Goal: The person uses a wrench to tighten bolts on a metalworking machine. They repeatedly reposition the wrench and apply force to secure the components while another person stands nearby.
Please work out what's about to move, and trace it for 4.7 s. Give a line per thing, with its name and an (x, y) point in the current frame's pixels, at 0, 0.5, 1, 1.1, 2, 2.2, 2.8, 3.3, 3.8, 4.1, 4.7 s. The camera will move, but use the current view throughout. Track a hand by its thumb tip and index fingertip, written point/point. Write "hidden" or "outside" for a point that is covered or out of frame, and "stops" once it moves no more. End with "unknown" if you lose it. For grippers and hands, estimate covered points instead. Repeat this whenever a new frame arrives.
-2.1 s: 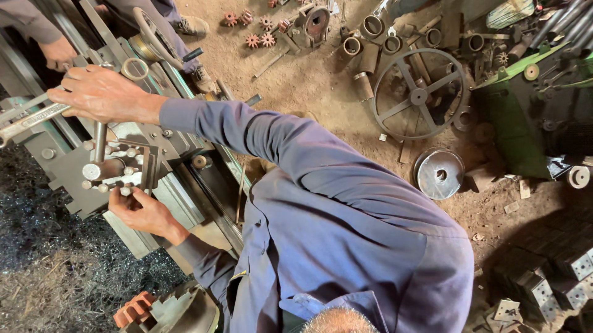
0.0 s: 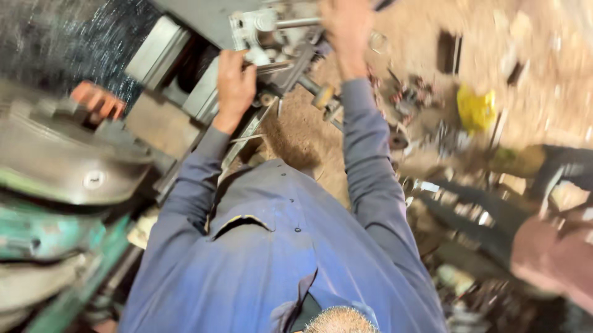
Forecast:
long steel ring wrench: hidden outside outside outside outside outside outside (342, 0) (316, 3) (320, 13) (315, 8)
left hand: (253, 66)/(248, 54) (251, 80)/(236, 63) (45, 162)/(18, 163) (41, 162)/(12, 163) (29, 147)/(14, 148) (28, 147)/(14, 148) (16, 167)/outside (185, 127)/(177, 114) (268, 65)/(272, 54) (266, 61)/(257, 54) (263, 63)/(259, 52)
right hand: outside outside outside outside outside outside (356, 17)/(363, 6) unknown

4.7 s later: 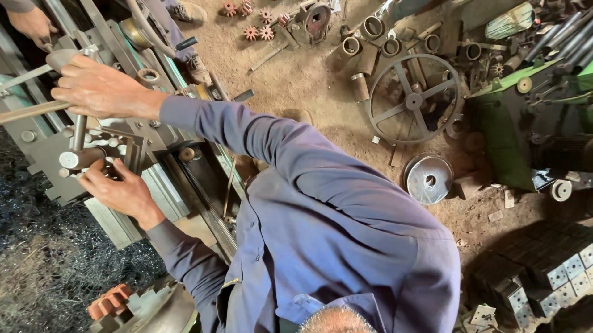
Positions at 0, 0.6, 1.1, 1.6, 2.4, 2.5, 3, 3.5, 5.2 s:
long steel ring wrench: (61, 105) (60, 110) (48, 113) (50, 112) (52, 112) (52, 112) (50, 110) (51, 110) (152, 134)
left hand: (118, 162)/(103, 163) (116, 163)/(100, 160) (111, 156)/(99, 165) (117, 164)/(99, 162) (115, 157)/(103, 164) (115, 160)/(101, 162) (107, 150)/(93, 163) (109, 159)/(100, 164) (112, 165)/(98, 160)
right hand: (58, 114)/(47, 94) (57, 120)/(36, 99) (63, 123)/(48, 103) (68, 120)/(57, 102) (69, 120)/(51, 99) (68, 121)/(52, 101) (57, 120)/(39, 99) (58, 119)/(41, 100) (173, 136)/(174, 142)

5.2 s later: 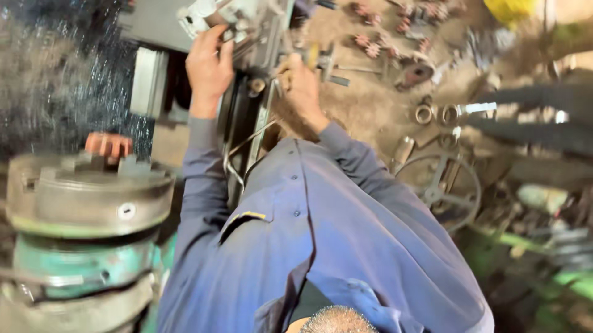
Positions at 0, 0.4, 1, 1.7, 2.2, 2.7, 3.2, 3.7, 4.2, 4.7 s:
long steel ring wrench: (276, 46) (273, 74) (241, 97) (230, 101) (242, 95) (272, 71) (300, 56) (321, 32) outside outside
left hand: (229, 41)/(224, 27) (228, 42)/(224, 42) (225, 20)/(220, 27) (226, 23)/(216, 31) (218, 26)/(212, 24) (219, 23)/(214, 23) (234, 13)/(226, 12) (242, 8)/(232, 9) (231, 12)/(223, 15) (228, 26)/(214, 25)
right hand: (291, 62)/(283, 67) (275, 72)/(269, 74) (238, 97)/(233, 93) (224, 98)/(221, 90) (230, 97)/(233, 98) (262, 80)/(263, 65) (311, 65)/(310, 56) (331, 41)/(328, 22) outside (284, 6)/outside

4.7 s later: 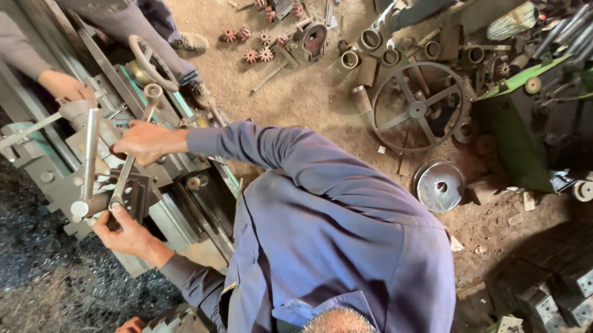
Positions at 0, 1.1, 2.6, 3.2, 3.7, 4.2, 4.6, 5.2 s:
long steel ring wrench: (134, 148) (154, 162) (133, 175) (165, 225) (167, 240) (165, 227) (172, 218) (170, 182)
left hand: (115, 205)/(108, 211) (110, 207)/(106, 209) (88, 213)/(94, 209) (99, 213)/(102, 210) (107, 204)/(105, 206) (106, 203)/(102, 203) (105, 200)/(105, 204) (101, 202)/(101, 207)
right hand: (136, 157)/(114, 156) (156, 175)/(140, 164) (115, 177)/(113, 164) (160, 226)/(163, 227) (155, 237)/(159, 234) (154, 236)/(155, 232) (160, 228)/(165, 223) (173, 189)/(166, 183)

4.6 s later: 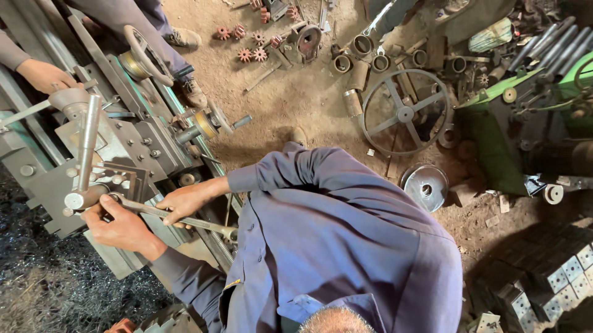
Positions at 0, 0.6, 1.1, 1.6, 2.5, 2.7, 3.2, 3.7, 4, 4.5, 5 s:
long steel ring wrench: (174, 217) (171, 180) (165, 161) (155, 149) (157, 150) (157, 150) (134, 148) (146, 188) (167, 225) (160, 246) (150, 254)
left hand: (104, 198)/(104, 202) (101, 200)/(100, 205) (106, 200)/(102, 202) (116, 202)/(105, 202) (127, 206)/(115, 206) (127, 206)/(115, 205) (116, 206)/(106, 206) (96, 217)/(107, 206) (98, 215)/(105, 208) (102, 209)/(105, 208) (101, 208)/(106, 208)
right hand: (163, 228)/(167, 223) (175, 187)/(167, 181) (171, 158)/(154, 148) (152, 143)/(144, 135) (164, 141)/(154, 137) (154, 145)/(155, 138) (148, 146)/(145, 142) (149, 193)/(151, 198) (161, 229)/(163, 231) (151, 243)/(148, 248) (139, 253)/(137, 257)

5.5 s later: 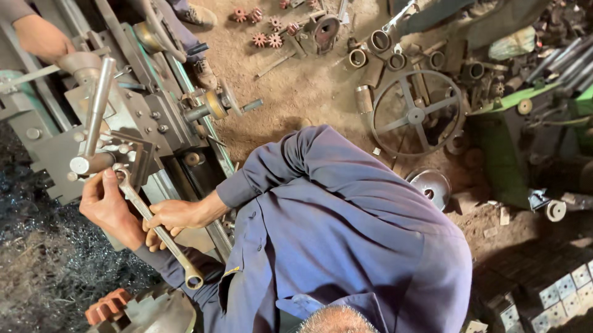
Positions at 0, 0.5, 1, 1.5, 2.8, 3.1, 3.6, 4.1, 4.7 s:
long steel ring wrench: (157, 227) (158, 218) (159, 216) (174, 193) (179, 135) (184, 129) (169, 107) (167, 99) (185, 150)
left hand: (107, 173)/(109, 172) (107, 170)/(108, 171) (107, 167)/(108, 171) (107, 165)/(107, 172) (114, 167)/(112, 169) (115, 178)/(108, 177) (135, 173)/(124, 174) (123, 180)/(123, 178) (150, 193)/(133, 196)
right hand: (145, 224)/(144, 229) (146, 217)/(145, 221) (147, 213)/(147, 217) (158, 198)/(165, 202) (193, 134)/(178, 125) (191, 134)/(186, 128) (152, 100)/(160, 93) (137, 77)/(156, 77) (174, 135)/(180, 154)

